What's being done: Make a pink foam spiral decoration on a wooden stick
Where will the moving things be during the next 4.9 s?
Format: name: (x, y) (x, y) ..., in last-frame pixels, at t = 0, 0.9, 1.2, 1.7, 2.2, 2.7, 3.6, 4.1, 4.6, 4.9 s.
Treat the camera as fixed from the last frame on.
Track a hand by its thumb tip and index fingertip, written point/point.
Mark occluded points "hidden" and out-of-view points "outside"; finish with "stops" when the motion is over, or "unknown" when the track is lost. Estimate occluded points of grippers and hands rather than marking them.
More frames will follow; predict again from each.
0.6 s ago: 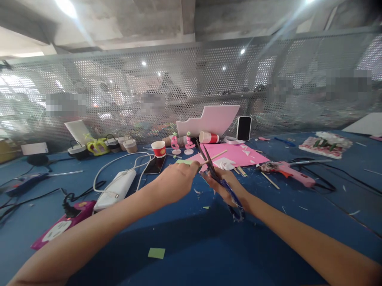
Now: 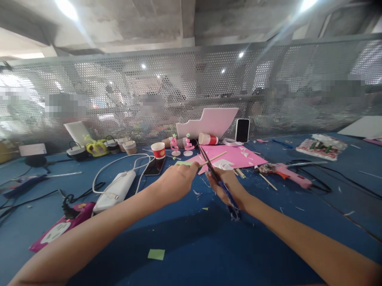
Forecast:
wooden stick: (203, 164) (203, 163) (202, 162) (194, 169) (195, 170) (192, 168) (202, 165) (202, 163) stops
left hand: (185, 175)/(194, 168) (187, 175)/(196, 169) (189, 171)/(196, 164) (197, 168)/(204, 176) (198, 175)/(197, 182) (195, 174)/(192, 183) (190, 170)/(195, 177) (186, 173)/(193, 169) (187, 173)/(193, 171) (191, 170)/(194, 172)

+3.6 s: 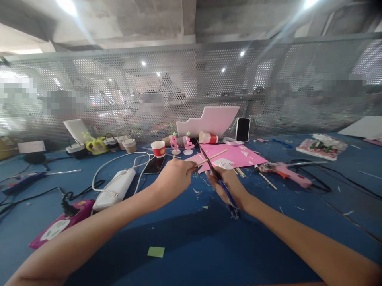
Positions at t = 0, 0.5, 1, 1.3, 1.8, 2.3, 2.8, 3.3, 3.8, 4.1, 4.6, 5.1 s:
blue-handled scissors: (217, 178) (218, 178) (219, 178) (219, 177) (221, 164) (194, 161) (195, 165) (195, 165) (195, 165) (195, 164) (197, 161) (196, 158)
wooden stick: (202, 164) (202, 162) (202, 161) (203, 161) (205, 145) (179, 147) (180, 151) (181, 151) (180, 149) (180, 150) (181, 146) (182, 139)
left hand: (190, 168)/(195, 175) (186, 171)/(194, 168) (187, 172)/(193, 169) (191, 169)/(194, 171) (217, 191)/(207, 157) (210, 194)/(187, 156) (209, 202)/(196, 156) (208, 202)/(197, 156) (206, 200)/(197, 158) (207, 198)/(199, 156) (210, 194)/(197, 154) (175, 145)/(183, 138)
right hand: (207, 175)/(214, 182) (207, 175)/(212, 182) (207, 176)/(212, 183) (208, 176)/(213, 182) (209, 160)/(213, 173) (187, 159)/(189, 165) (187, 162)/(187, 167) (188, 163)/(186, 166) (187, 163)/(188, 166) (186, 164)/(187, 165) (189, 157)/(191, 163) (186, 154)/(188, 163)

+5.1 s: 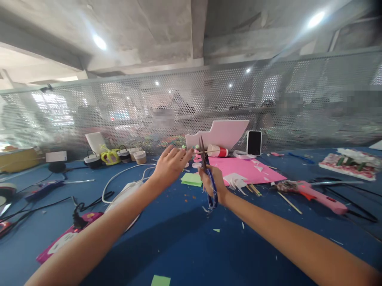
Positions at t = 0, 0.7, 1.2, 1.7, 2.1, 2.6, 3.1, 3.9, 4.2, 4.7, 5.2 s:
wooden stick: (193, 152) (192, 153) (193, 154) (193, 156) (194, 158) (194, 160) stops
left hand: (186, 158)/(194, 151) (179, 158)/(187, 152) (181, 161)/(189, 153) (181, 163)/(190, 155) (183, 163)/(190, 156) (184, 166)/(190, 162) (185, 166)/(191, 161) (184, 166)/(191, 161) (185, 165)/(191, 161) (183, 167)/(190, 162) (182, 167)/(189, 162)

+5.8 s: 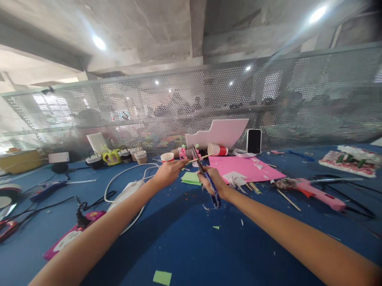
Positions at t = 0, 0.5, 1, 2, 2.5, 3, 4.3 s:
wooden stick: (192, 161) (194, 158) (192, 159) (191, 164) (194, 159) (195, 155) (199, 171)
left hand: (183, 166)/(190, 161) (186, 162)/(192, 161) (186, 163)/(192, 163) (188, 167)/(194, 172) (189, 163)/(192, 159) (215, 201)/(193, 164) (211, 193)/(196, 163)
right hand: (198, 175)/(200, 178) (196, 171)/(202, 178) (194, 175)/(200, 178) (201, 175)/(203, 180) (200, 174)/(204, 178) (200, 170)/(202, 178) (204, 167)/(205, 177)

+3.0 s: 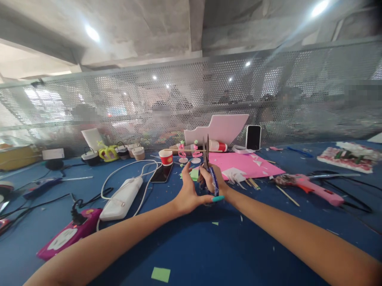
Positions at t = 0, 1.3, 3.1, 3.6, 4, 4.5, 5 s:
wooden stick: (194, 151) (198, 167) (193, 150) (192, 152) stops
left hand: (215, 198)/(192, 160) (210, 190)/(195, 159) (186, 153)/(186, 163) (184, 156)/(187, 166) (182, 160)/(187, 161) (185, 160)/(189, 162) (186, 161)/(189, 165)

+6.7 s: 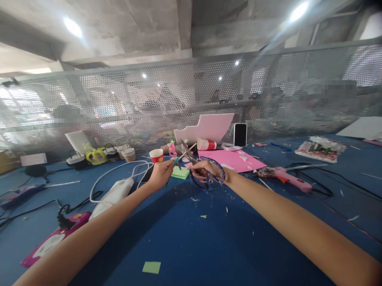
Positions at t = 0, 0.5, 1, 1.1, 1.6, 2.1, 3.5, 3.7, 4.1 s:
blue-handled scissors: (198, 163) (202, 151) (218, 144) (216, 146) (207, 157) (215, 162) (206, 176) stops
wooden stick: (182, 156) (179, 160) (177, 159) (177, 161) (181, 171) (175, 170) (185, 178) stops
left hand: (174, 163)/(179, 165) (176, 164)/(180, 168) (175, 164)/(179, 167) (175, 166)/(179, 168) (181, 173)/(183, 178) (181, 171)/(180, 174) (191, 179)/(192, 177) stops
right hand: (187, 166)/(198, 174) (198, 150)/(203, 159) (209, 147)/(213, 152) (208, 149)/(212, 153) (208, 143)/(202, 156) (204, 160)/(212, 165) (205, 183)/(212, 177) stops

